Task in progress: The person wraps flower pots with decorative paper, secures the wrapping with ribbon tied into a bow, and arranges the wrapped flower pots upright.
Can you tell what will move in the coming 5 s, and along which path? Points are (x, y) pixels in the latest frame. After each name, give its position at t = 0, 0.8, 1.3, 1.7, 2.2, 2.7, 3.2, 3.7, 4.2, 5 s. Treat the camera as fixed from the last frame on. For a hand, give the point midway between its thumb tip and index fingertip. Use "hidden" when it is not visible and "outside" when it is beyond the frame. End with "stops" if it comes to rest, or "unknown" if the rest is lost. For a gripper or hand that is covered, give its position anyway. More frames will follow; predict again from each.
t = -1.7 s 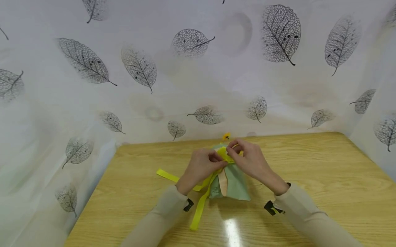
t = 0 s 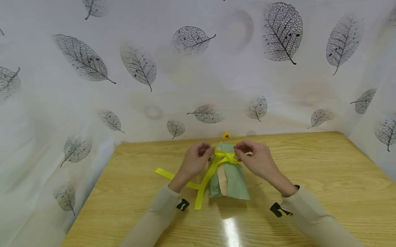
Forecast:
yellow ribbon: (224, 158) (225, 160) (226, 162) (226, 162) (225, 162) (223, 161) (218, 165) (219, 167) (224, 161) (223, 160)
left hand: (214, 150) (206, 152) (198, 161) (195, 167) (193, 168) (194, 159) (218, 161) (219, 162) (220, 163) (213, 160)
right hand: (235, 151) (239, 161) (249, 165) (253, 166) (258, 169) (254, 160) (219, 167) (224, 169) (255, 186) (242, 150)

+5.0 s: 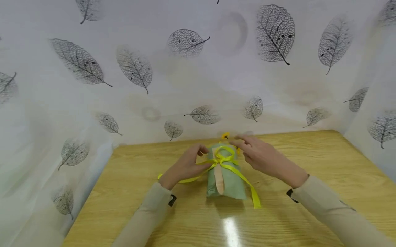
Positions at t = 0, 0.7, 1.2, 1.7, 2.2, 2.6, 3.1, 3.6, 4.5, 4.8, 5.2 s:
green paper-wrapped pot of yellow flowers: (225, 171) (225, 171) (225, 171) (225, 171) (225, 171) (225, 171) (225, 171) (228, 170) (225, 169) (218, 155) (216, 153)
left hand: (210, 160) (204, 169) (201, 172) (201, 171) (203, 158) (197, 155) (208, 175) (214, 174) (215, 175) (211, 159) (206, 157)
right hand: (238, 150) (234, 154) (244, 163) (249, 166) (244, 150) (225, 167) (235, 170) (239, 167) (234, 167) (227, 156) (224, 153)

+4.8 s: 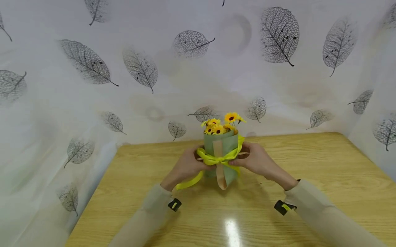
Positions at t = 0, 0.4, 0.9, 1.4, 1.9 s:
yellow ribbon: (220, 160) (218, 166) (219, 173) stops

